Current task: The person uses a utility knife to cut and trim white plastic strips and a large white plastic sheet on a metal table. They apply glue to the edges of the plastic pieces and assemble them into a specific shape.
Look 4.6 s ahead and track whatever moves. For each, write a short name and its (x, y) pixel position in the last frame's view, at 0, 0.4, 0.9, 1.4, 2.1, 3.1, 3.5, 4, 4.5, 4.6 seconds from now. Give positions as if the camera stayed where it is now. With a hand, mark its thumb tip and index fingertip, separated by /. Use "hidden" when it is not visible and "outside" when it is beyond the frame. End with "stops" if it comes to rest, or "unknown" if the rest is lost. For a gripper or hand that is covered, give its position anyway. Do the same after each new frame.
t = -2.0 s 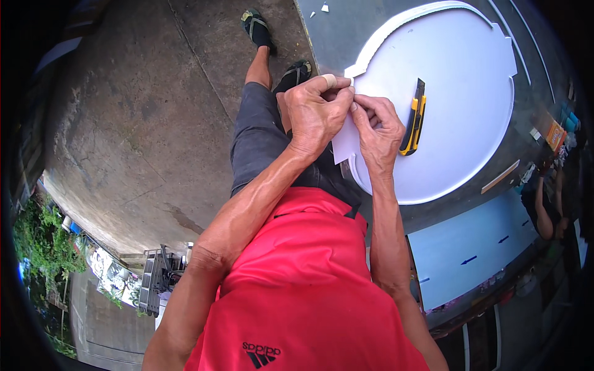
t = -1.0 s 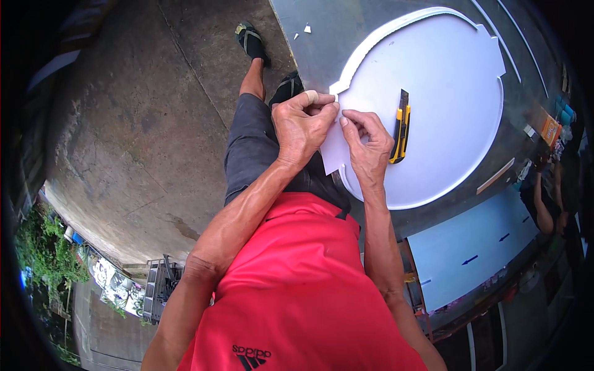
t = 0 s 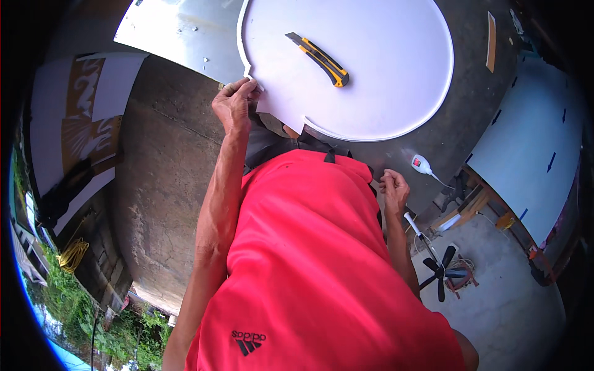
small white glue bottle with thin nozzle: (421, 165) (423, 163) (405, 139) (334, 101) (320, 95) (323, 97) (323, 98) (329, 103) (332, 106) (334, 107)
right hand: (386, 171)/(386, 170) (413, 163)/(428, 161) (400, 138)/(408, 127) (331, 104)/(338, 91) (318, 99)/(322, 86) (319, 101)/(323, 87) (322, 104)/(324, 91) (327, 109)/(330, 95) (332, 112)/(335, 98) (334, 112)/(337, 99)

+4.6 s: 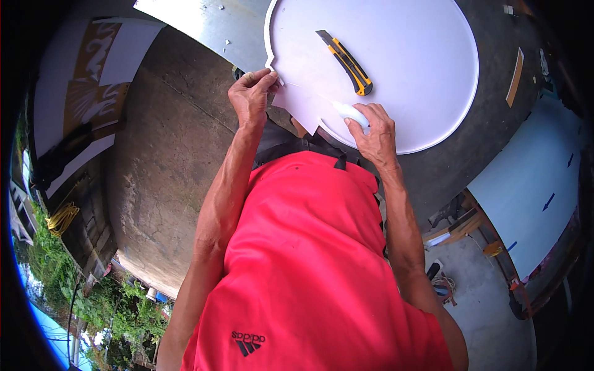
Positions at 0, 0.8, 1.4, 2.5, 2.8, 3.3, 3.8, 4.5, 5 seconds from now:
small white glue bottle with thin nozzle: (353, 115) (429, 167) (428, 174) (428, 176) (428, 176) (428, 176) (430, 175) (377, 112) (344, 85)
right hand: (350, 118)/(356, 106) (427, 167)/(437, 162) (422, 171)/(430, 173) (410, 174)/(423, 177) (408, 175)/(420, 176) (409, 181)/(421, 180) (421, 176)/(430, 178) (380, 121)/(388, 105) (356, 96)/(356, 78)

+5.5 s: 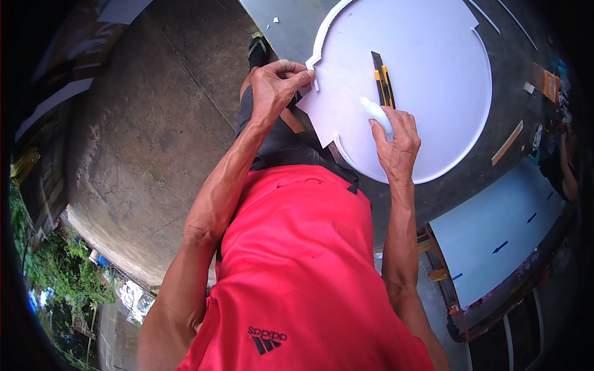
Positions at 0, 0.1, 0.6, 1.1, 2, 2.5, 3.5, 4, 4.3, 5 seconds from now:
yellow and black utility knife: (383, 84) (383, 84) (383, 84) (383, 84) (383, 84) (383, 84) (386, 82) (365, 101) (293, 112) (301, 88)
small white glue bottle with thin nozzle: (379, 117) (377, 116) (377, 117) (376, 116) (410, 119) (429, 120) stops
left hand: (311, 74)/(307, 71) (311, 74)/(306, 71) (312, 74)/(307, 71) (312, 74)/(307, 71) (313, 76)/(307, 64) (297, 64)/(293, 55) (309, 60)/(299, 50) (298, 42)/(300, 32) (296, 60)/(299, 49) (300, 81)/(299, 71)
right hand: (376, 122)/(385, 108) (375, 121)/(384, 107) (377, 122)/(385, 108) (376, 121)/(384, 107) (411, 124)/(420, 113) (423, 122)/(433, 122) (372, 91)/(390, 91) (365, 101)/(365, 96) (282, 104)/(287, 108) (287, 94)/(299, 98)

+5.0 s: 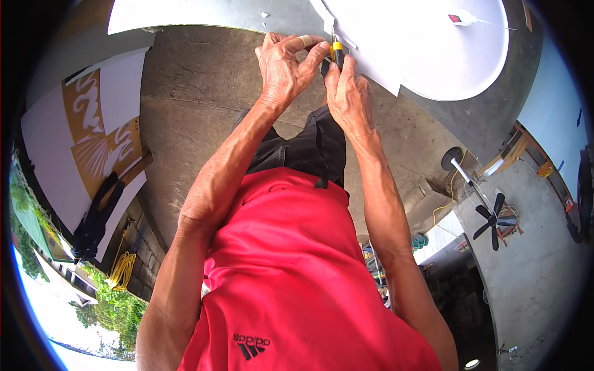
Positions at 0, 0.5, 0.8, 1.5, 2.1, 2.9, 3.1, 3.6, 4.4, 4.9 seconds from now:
left hand: (332, 51)/(322, 43) (340, 54)/(327, 47) (337, 56)/(325, 44) (336, 54)/(324, 44) (337, 56)/(325, 46) (339, 59)/(328, 48) (341, 58)/(328, 45) (338, 57)/(328, 43) (343, 58)/(329, 44) (344, 59)/(329, 44)
right hand: (330, 69)/(341, 65) (330, 69)/(341, 68) (329, 68)/(341, 69) (327, 68)/(341, 68) (328, 70)/(342, 72) (331, 68)/(347, 67) (333, 67)/(349, 67) (333, 67)/(348, 67) (333, 67)/(349, 72) (337, 69)/(354, 71)

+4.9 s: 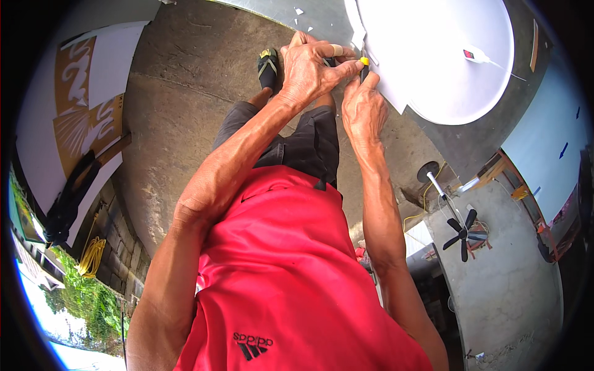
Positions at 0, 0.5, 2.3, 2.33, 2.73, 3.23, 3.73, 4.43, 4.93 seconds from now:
left hand: (362, 72)/(348, 54) (361, 72)/(349, 55) (363, 62)/(346, 42) (363, 62)/(347, 42) (363, 62)/(349, 43) (362, 61)/(350, 43) (360, 60)/(349, 43) (361, 59)/(350, 43) (354, 53)/(349, 40)

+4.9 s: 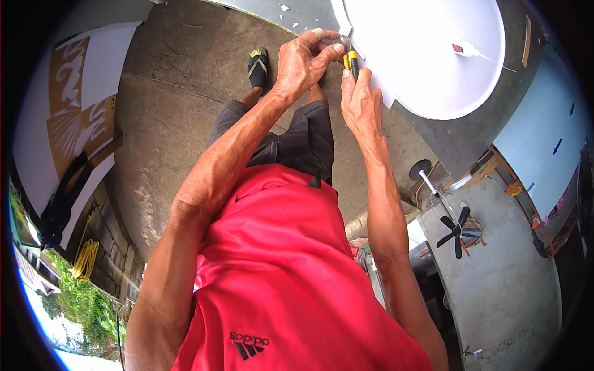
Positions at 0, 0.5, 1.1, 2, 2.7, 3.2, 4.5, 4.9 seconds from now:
yellow and black utility knife: (353, 67) (395, 131) (448, 117) (455, 82) (464, 73) stops
left hand: (341, 49)/(336, 36) (330, 65)/(334, 30) (332, 44)/(327, 34) (327, 36)/(322, 34) (331, 41)/(330, 31) (332, 46)/(327, 36) outside unknown
right hand: (343, 75)/(356, 83) (398, 127)/(386, 127) (450, 113)/(440, 116) (455, 74)/(453, 84) (463, 69)/(464, 75) (462, 70)/(465, 73) (471, 67)/(471, 67) (476, 75)/(471, 71)

